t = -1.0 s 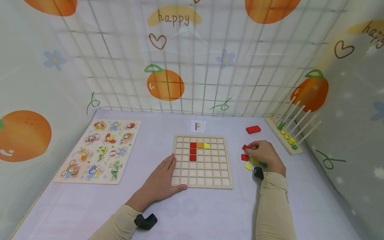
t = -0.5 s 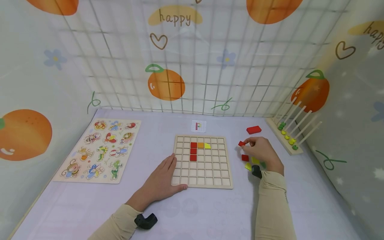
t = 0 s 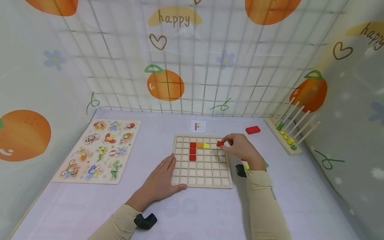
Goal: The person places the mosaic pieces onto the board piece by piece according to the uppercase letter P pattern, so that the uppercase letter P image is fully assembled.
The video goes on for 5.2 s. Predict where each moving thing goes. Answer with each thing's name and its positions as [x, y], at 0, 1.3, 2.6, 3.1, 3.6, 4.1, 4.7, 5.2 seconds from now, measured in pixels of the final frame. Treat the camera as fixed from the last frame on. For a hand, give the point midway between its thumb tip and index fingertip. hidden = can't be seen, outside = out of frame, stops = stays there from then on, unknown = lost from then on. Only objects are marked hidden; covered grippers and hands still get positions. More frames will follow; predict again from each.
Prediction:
red square tile: [220, 144] [192, 164] stops
red square tile: [244, 160] [244, 160] [244, 160] [244, 157] [242, 154] [221, 156] [196, 168] [192, 171]
right hand: [221, 146] [193, 166] [243, 154] [245, 158] [243, 156] [222, 158] [197, 169] [193, 172]

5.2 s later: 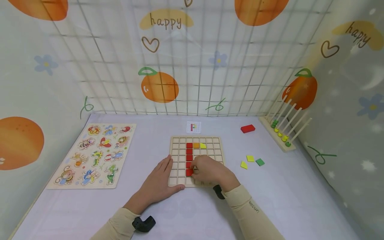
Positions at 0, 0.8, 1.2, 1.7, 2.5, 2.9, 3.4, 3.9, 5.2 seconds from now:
green square tile: [260, 162] [260, 162] [260, 162] [260, 162] [260, 162] [260, 162] [260, 162] [259, 161] [230, 151]
right hand: [190, 173] [191, 173] [190, 173] [189, 173] [222, 152] [252, 154] [260, 165] [259, 165] [230, 153]

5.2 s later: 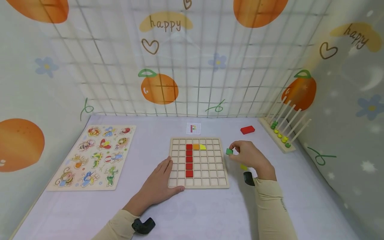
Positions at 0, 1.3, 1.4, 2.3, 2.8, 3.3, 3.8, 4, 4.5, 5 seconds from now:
green square tile: [229, 152] [197, 158] stops
yellow triangle tile: [244, 167] [244, 167] [244, 167] [244, 167] [244, 167] [244, 167] [244, 167] [243, 166] [240, 161] [238, 159]
right hand: [230, 154] [196, 159] [196, 160] [194, 158] [215, 149] [242, 151] [243, 166] [241, 167] [237, 162] [237, 161]

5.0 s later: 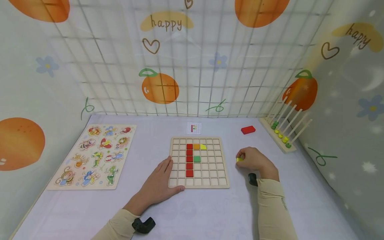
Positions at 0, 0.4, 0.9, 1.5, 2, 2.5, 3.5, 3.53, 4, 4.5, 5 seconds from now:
yellow triangle tile: [238, 159] [237, 156] [234, 154] [223, 154] [218, 155] [209, 155] [204, 158] stops
right hand: [237, 161] [236, 159] [234, 156] [222, 156] [215, 157] [207, 156] [200, 159] stops

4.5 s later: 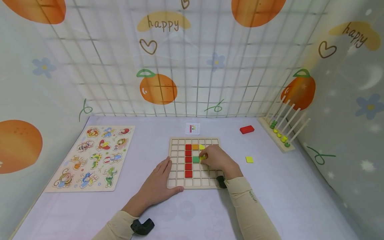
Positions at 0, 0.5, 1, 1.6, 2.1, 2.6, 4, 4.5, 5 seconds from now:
yellow square tile: [250, 159] [250, 159] [250, 159] [250, 159] [250, 160] [248, 158] [226, 150] [211, 149] [203, 152]
right hand: [199, 160] [198, 160] [205, 154] [246, 154] [248, 161] [247, 160] [226, 151] [211, 150] [203, 152]

